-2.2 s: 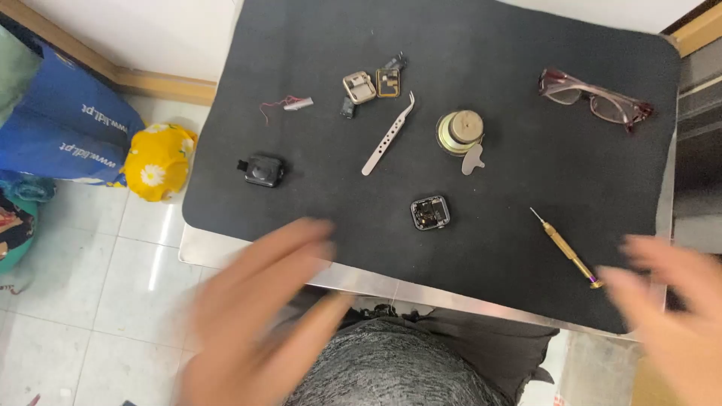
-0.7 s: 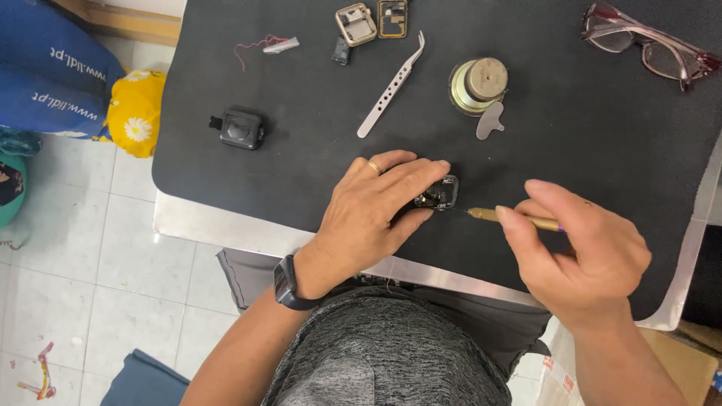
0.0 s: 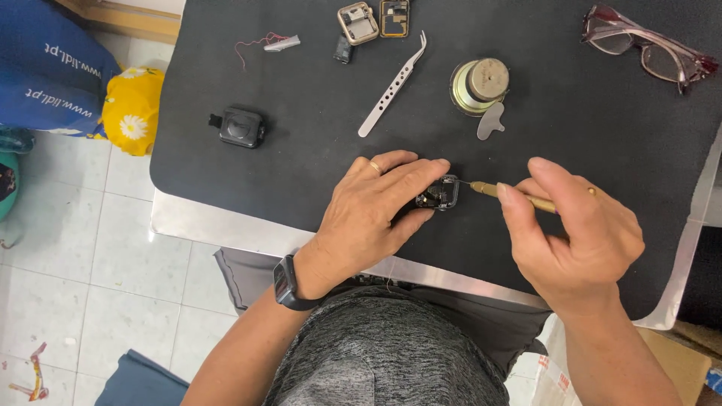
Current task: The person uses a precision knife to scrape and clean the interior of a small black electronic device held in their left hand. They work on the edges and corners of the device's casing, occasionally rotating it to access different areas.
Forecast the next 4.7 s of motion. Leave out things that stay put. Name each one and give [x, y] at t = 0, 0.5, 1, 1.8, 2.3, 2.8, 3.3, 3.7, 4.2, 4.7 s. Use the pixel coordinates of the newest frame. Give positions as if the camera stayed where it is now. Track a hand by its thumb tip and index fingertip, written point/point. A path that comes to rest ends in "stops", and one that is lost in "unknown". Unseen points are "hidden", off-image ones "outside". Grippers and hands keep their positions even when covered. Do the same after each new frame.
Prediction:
open black smartwatch casing: [441, 193] [443, 197] [441, 198] [444, 212] [452, 220] [465, 199] [426, 202] [421, 209] stops
brass precision screwdriver tool: [525, 198] [524, 202] [519, 199] [506, 235] [505, 242] [547, 237] [501, 231] [500, 228] [501, 223] [491, 230]
left hand: [427, 207]/[442, 166] [426, 210]/[443, 168] [425, 212]/[443, 168] [417, 202]/[444, 189] [434, 212]/[444, 196] [427, 179]/[481, 156] [406, 193]/[417, 170] [407, 202]/[418, 178] stops
right hand: [516, 173]/[536, 169] [510, 175]/[531, 170] [507, 175]/[523, 166] [491, 212]/[502, 204] [489, 217]/[500, 211] [536, 211]/[554, 208] [485, 207]/[498, 204] [486, 205]/[497, 200] [491, 200]/[500, 194] [478, 205]/[486, 202]

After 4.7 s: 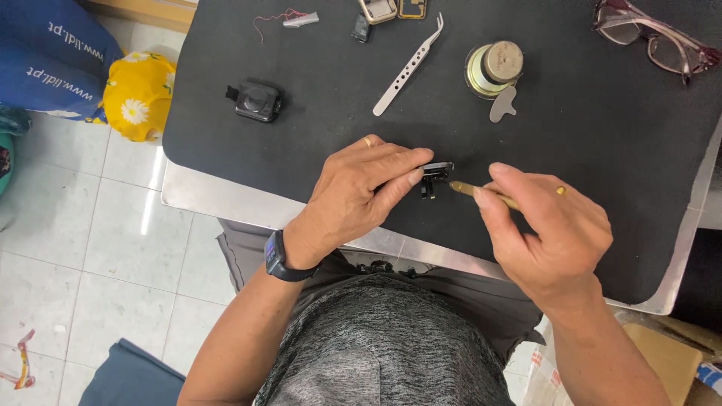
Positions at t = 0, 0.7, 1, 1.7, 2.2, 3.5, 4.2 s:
brass precision screwdriver tool: [503, 200] [498, 200] [489, 201] [528, 191] [523, 189] [512, 199] [512, 199]
left hand: [418, 174]/[428, 152] [421, 178]/[432, 157] [421, 176]/[430, 152] [417, 161]/[432, 135] [418, 162]/[434, 139] [423, 158]/[430, 142] [423, 158]/[428, 141]
right hand: [491, 178]/[499, 172] [485, 179]/[491, 172] [463, 175]/[479, 178] [523, 169]/[531, 161] [509, 172]/[516, 159] [502, 176]/[502, 170] [503, 175]/[506, 168]

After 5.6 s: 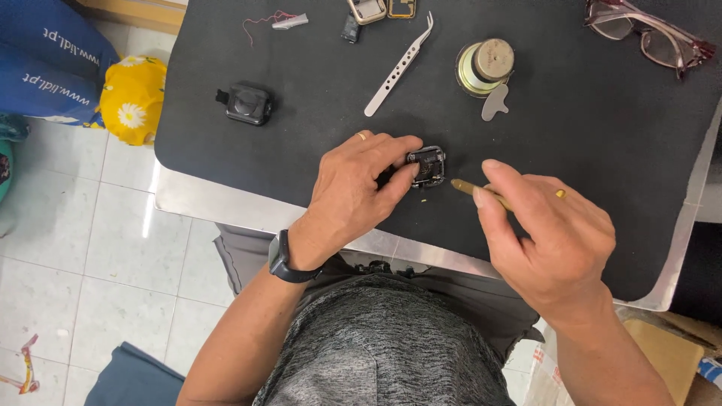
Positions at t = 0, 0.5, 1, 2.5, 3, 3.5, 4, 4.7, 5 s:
brass precision screwdriver tool: [501, 200] [497, 200] [485, 189] [463, 177] [475, 175] [480, 168] [475, 172] [487, 165] [488, 165]
right hand: [494, 176]/[492, 170] [490, 177]/[491, 169] [474, 161]/[468, 165] [457, 163]/[447, 157] [465, 164]/[456, 157] [458, 154]/[462, 147] [457, 161]/[460, 156] [459, 154]/[468, 143] [463, 154]/[472, 144]

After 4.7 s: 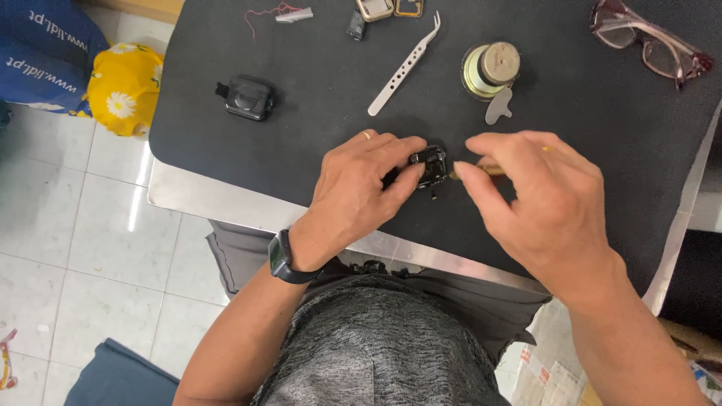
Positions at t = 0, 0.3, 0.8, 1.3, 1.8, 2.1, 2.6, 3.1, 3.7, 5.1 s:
brass precision screwdriver tool: [493, 169] [493, 170] [480, 176] [479, 178] [494, 171] [492, 172] [455, 182] [494, 173] [484, 175] [458, 182]
right hand: [464, 158]/[475, 147] [468, 158]/[479, 148] [464, 170]/[464, 161] [467, 170]/[461, 163] [467, 158]/[480, 149] [467, 157]/[475, 149] [460, 176]/[450, 169] [466, 164]/[476, 148] [462, 163]/[471, 154] [464, 172]/[455, 172]

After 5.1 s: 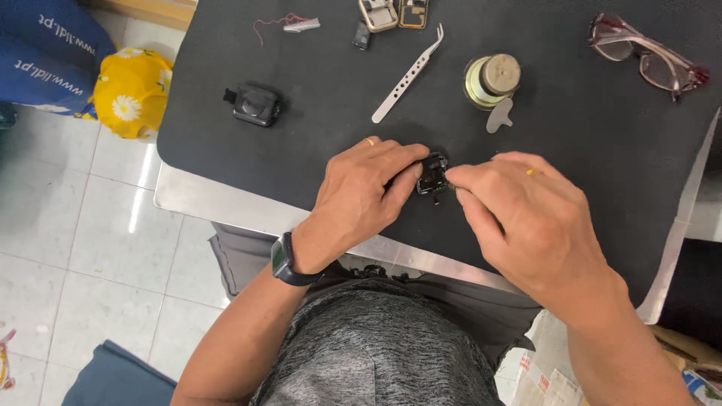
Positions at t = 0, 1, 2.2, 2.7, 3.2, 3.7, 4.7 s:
open black smartwatch casing: [432, 174] [433, 174] [425, 183] [420, 190] stops
brass precision screwdriver tool: [460, 188] [485, 188] [481, 183] [499, 204] [491, 221] [488, 226] [490, 232]
left hand: [416, 165]/[425, 151] [416, 166]/[426, 151] [411, 189]/[430, 155] [415, 205]/[418, 171] stops
right hand: [466, 179]/[457, 179] [467, 177]/[470, 174] [469, 174]/[472, 158] [491, 195]/[507, 188] [479, 210]/[497, 208] [476, 214]/[491, 210] [474, 214]/[490, 212]

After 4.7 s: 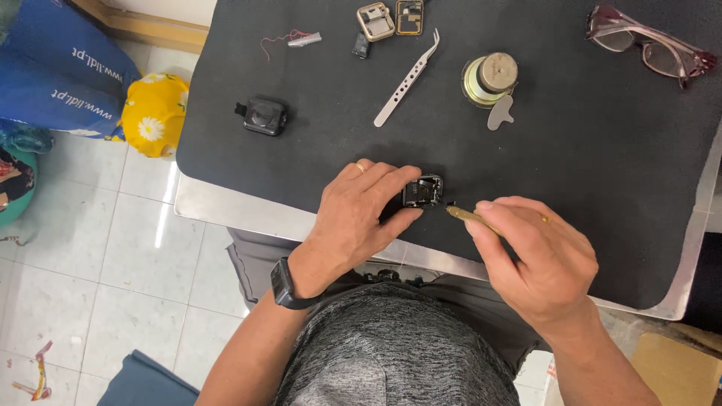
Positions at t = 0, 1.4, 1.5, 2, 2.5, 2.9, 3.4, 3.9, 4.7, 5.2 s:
brass precision screwdriver tool: [491, 226] [488, 222] [486, 222] [485, 224] [486, 223] [485, 224] [447, 210] [440, 206] stops
right hand: [474, 209]/[488, 206] [473, 208]/[484, 205] [469, 209]/[481, 206] [468, 209]/[476, 208] [469, 209]/[477, 208] [468, 207]/[476, 206] [449, 202]/[459, 205] [457, 200]/[452, 194] [457, 189]/[460, 187] [460, 196]/[459, 191]

